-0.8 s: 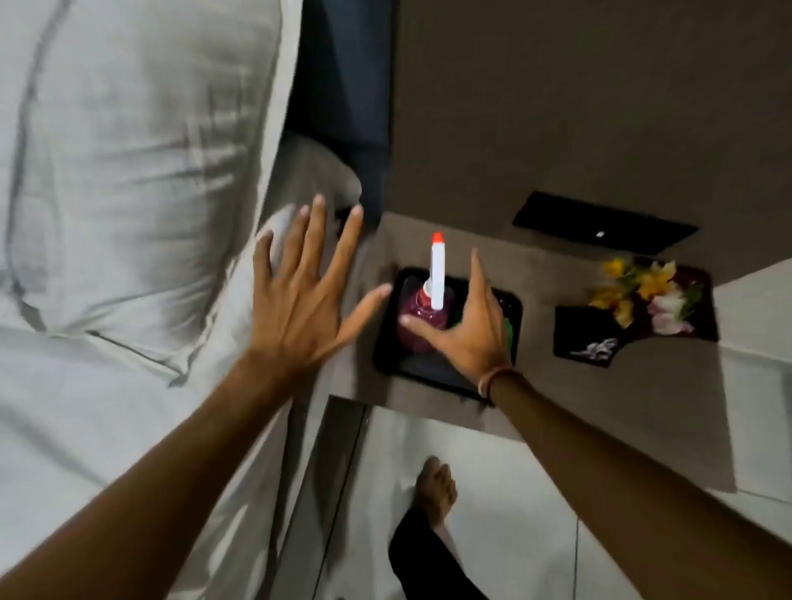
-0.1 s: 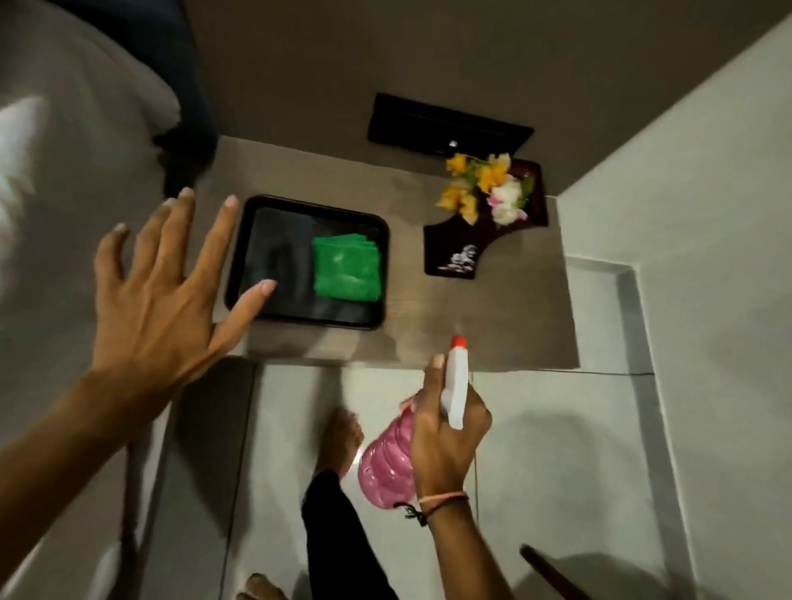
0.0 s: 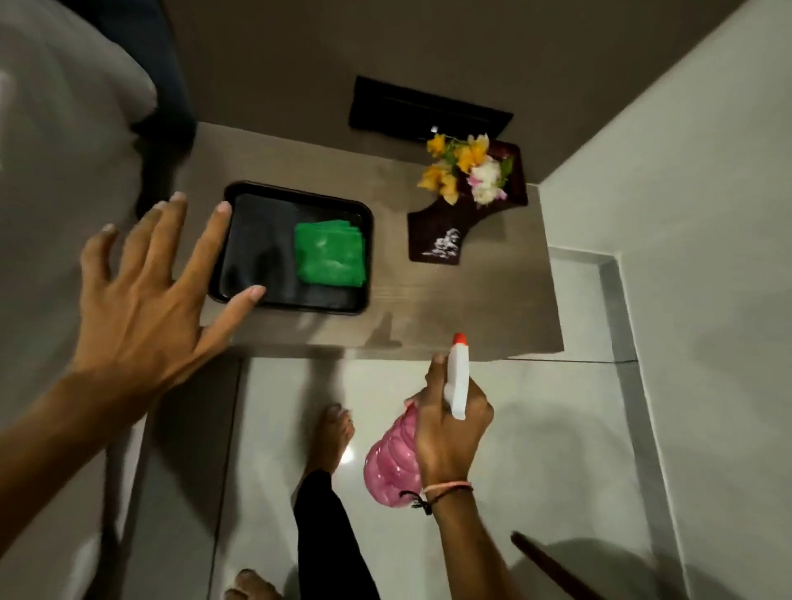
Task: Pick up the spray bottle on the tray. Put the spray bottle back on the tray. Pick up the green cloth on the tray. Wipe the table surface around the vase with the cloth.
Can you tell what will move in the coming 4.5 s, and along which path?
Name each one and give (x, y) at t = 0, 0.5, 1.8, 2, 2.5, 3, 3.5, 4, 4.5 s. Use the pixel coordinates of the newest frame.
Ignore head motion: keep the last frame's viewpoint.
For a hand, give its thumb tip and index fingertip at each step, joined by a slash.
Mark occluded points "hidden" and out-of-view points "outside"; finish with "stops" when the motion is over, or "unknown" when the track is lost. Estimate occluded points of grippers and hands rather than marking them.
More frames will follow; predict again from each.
pink spray bottle with white trigger: (416, 438) (322, 345) (241, 244) stops
folded green cloth: (329, 254) (329, 254) (329, 254) (341, 229) (465, 319) (485, 299) (438, 236) (467, 219) (494, 258)
left hand: (252, 292)/(214, 205) (196, 286)/(142, 193) (331, 264)/(315, 270) (349, 264)/(334, 244) (469, 247)/(470, 203) (525, 184)/(533, 142) (526, 158)/(530, 133) (524, 166)/(533, 133) (525, 172)/(535, 138)
right hand: (441, 354)/(423, 384) (321, 268)/(317, 268) (359, 268)/(350, 254) (377, 247)/(369, 246) (471, 320)/(466, 298) (477, 296)/(494, 292) (420, 250)/(443, 226) (443, 245)/(492, 216) (477, 275)/(509, 261)

